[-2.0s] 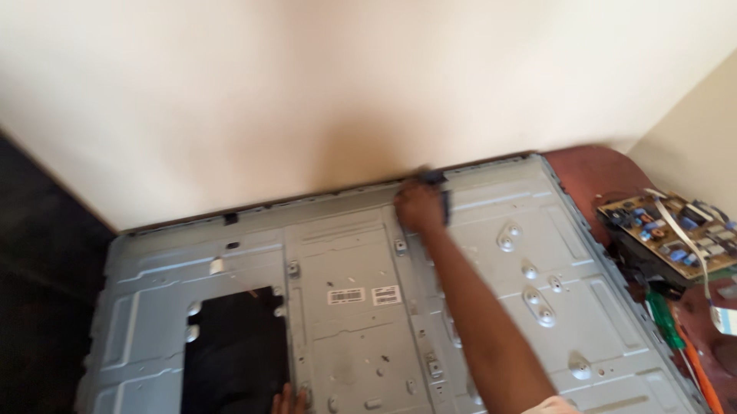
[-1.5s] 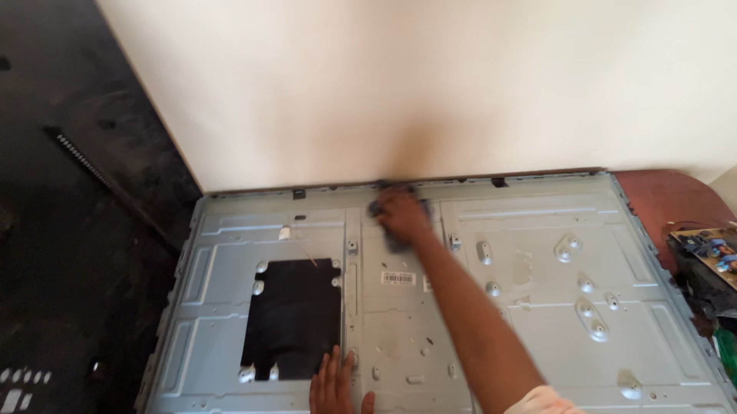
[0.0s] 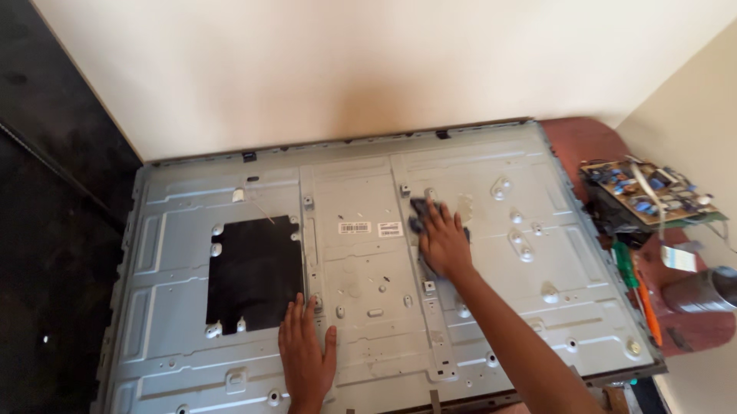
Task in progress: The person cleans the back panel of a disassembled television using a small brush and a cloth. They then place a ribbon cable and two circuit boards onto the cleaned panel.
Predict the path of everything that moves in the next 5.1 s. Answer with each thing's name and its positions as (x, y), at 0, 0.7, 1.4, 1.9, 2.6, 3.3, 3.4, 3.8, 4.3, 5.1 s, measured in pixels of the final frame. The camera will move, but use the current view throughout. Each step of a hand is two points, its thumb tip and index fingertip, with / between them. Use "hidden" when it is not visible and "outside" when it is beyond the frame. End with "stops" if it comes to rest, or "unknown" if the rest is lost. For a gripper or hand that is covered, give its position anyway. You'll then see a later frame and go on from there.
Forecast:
dark blue cleaning cloth: (431, 230) (436, 203) (378, 256) (376, 183) (361, 252) (444, 338) (462, 337) (460, 327) (446, 293) (438, 299)
right hand: (424, 235)/(426, 214) (417, 195)/(422, 180) (359, 276)/(344, 251) (348, 182)/(347, 159) (330, 266)/(327, 237) (422, 364)/(411, 324) (435, 355)/(429, 316) (430, 325)/(441, 291) (415, 286)/(430, 250) (430, 289)/(426, 276)

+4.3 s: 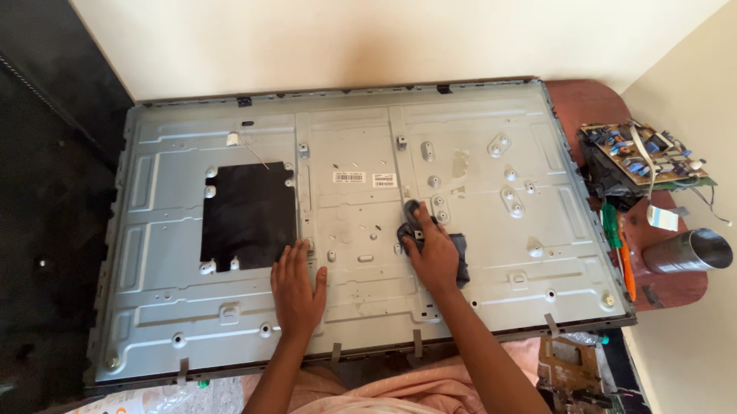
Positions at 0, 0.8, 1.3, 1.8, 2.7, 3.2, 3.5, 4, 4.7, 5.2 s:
dark blue cleaning cloth: (434, 246) (426, 253) (434, 268) (476, 257) (512, 190) (498, 233) (444, 263) (577, 260) (543, 156) (522, 89)
left hand: (323, 268)/(304, 242) (323, 270)/(305, 243) (323, 268)/(305, 243) (323, 267)/(304, 241) (319, 266)/(302, 241) (319, 267)/(302, 243) (320, 267)/(303, 241) (321, 267)/(305, 242) (307, 277)/(290, 253) (310, 285)/(291, 261)
right hand: (405, 238)/(422, 204) (419, 243)/(416, 231) (408, 276)/(411, 245) (454, 259)/(468, 229) (493, 188)/(523, 171) (475, 250)/(492, 222) (421, 285)/(441, 251) (556, 256)/(603, 252) (533, 153)/(555, 139) (492, 84)/(511, 79)

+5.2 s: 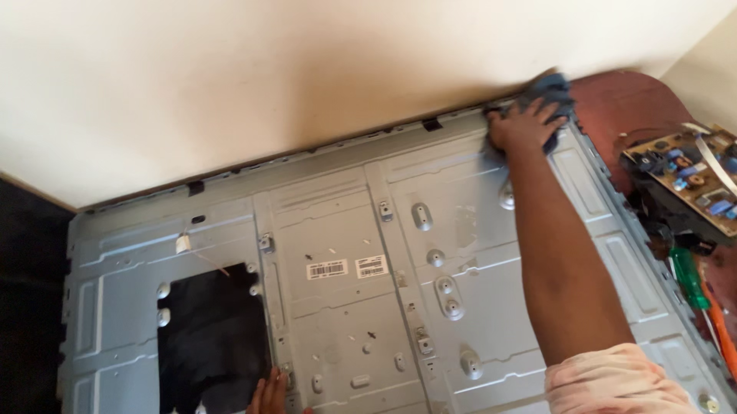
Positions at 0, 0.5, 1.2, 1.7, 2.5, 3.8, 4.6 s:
dark blue cleaning cloth: (532, 115) (378, 165) (304, 266) (273, 305) outside outside (125, 276)
left hand: (305, 399)/(279, 371) (322, 404)/(292, 378) outside/(278, 386) outside/(273, 398) outside/(274, 412) outside (115, 272)/(78, 272)
right hand: (492, 114)/(516, 102) (333, 171)/(359, 149) (288, 306)/(281, 268) (269, 330)/(255, 302) outside outside/(328, 407) (359, 351)/(351, 322)

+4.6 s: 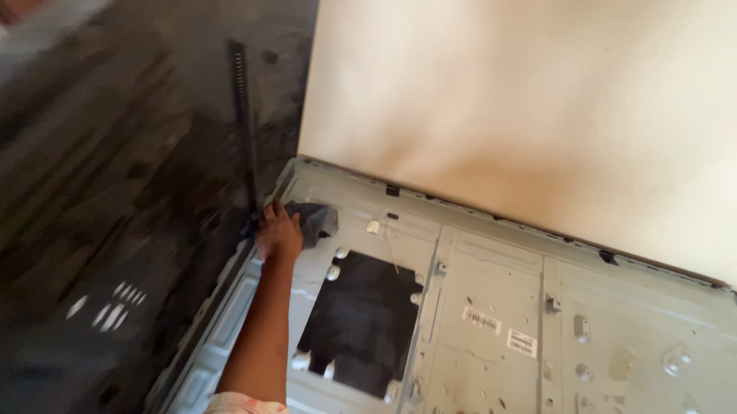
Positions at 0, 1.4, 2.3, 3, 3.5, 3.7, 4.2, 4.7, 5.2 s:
dark blue cleaning cloth: (299, 223) (271, 342) outside (476, 361) (452, 360) outside outside outside (486, 361)
left hand: (297, 215)/(274, 199) (277, 356)/(256, 324) outside outside outside outside outside outside outside/(432, 411)
right hand: outside/(444, 381) outside outside (446, 368)/(446, 337) (435, 387)/(415, 360) outside/(455, 395) outside outside (445, 365)/(455, 332)

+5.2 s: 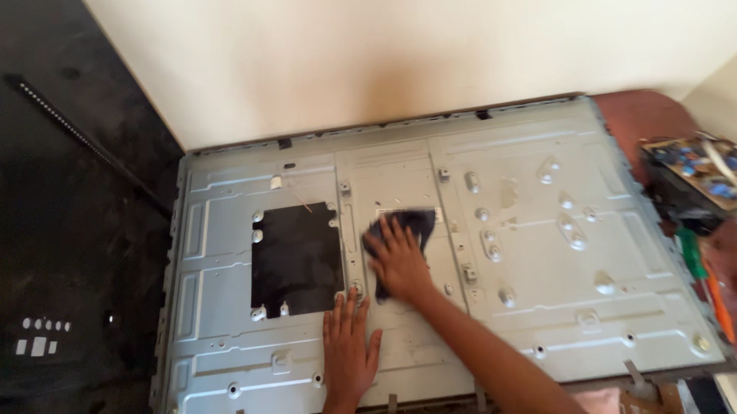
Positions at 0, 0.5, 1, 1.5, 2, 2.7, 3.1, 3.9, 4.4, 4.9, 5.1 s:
dark blue cleaning cloth: (400, 241) (425, 146) (544, 182) (549, 291) (516, 272) (487, 168) (494, 246) (529, 169) (619, 250) (503, 324) (403, 351)
left hand: (378, 330)/(364, 297) (375, 327)/(363, 295) (375, 329)/(362, 296) (370, 327)/(357, 296) (370, 326)/(357, 295) (368, 327)/(356, 296) (368, 326)/(356, 297) (364, 325)/(353, 294) (366, 325)/(353, 294) (368, 329)/(353, 297) (351, 334)/(337, 303)
right hand: (369, 261)/(368, 232) (401, 139)/(404, 122) (523, 174)/(541, 151) (524, 297)/(536, 266) (505, 291)/(501, 250) (458, 169)/(468, 146) (475, 268)/(468, 239) (505, 170)/(505, 159) (599, 247)/(606, 222) (507, 351)/(492, 316) (408, 399)/(388, 360)

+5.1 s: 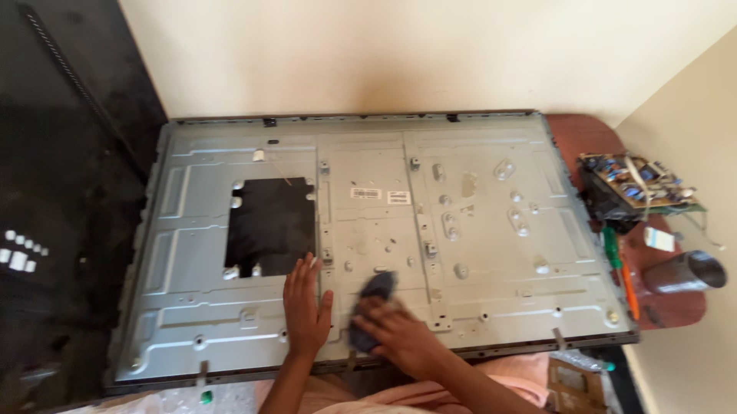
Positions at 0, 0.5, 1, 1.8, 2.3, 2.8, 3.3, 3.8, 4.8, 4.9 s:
dark blue cleaning cloth: (372, 310) (224, 316) (337, 318) (477, 239) (457, 163) (469, 161) (491, 247) (470, 259) (574, 278) (564, 271)
left hand: (328, 288)/(317, 260) (238, 344)/(214, 319) (296, 301)/(278, 275) (329, 295)/(316, 270) (329, 301)/(310, 272) (328, 301)/(309, 274) (328, 299)/(310, 272) (327, 295)/(308, 269) (323, 294)/(305, 268) (321, 294)/(304, 269)
right hand: (374, 352)/(358, 318) (234, 363)/(210, 346) (350, 355)/(326, 336) (458, 257)/(460, 232) (436, 170)/(444, 149) (450, 155)/(459, 142) (480, 259)/(490, 237) (447, 270)/(465, 245) (554, 263)/(595, 263) (534, 262)/(573, 256)

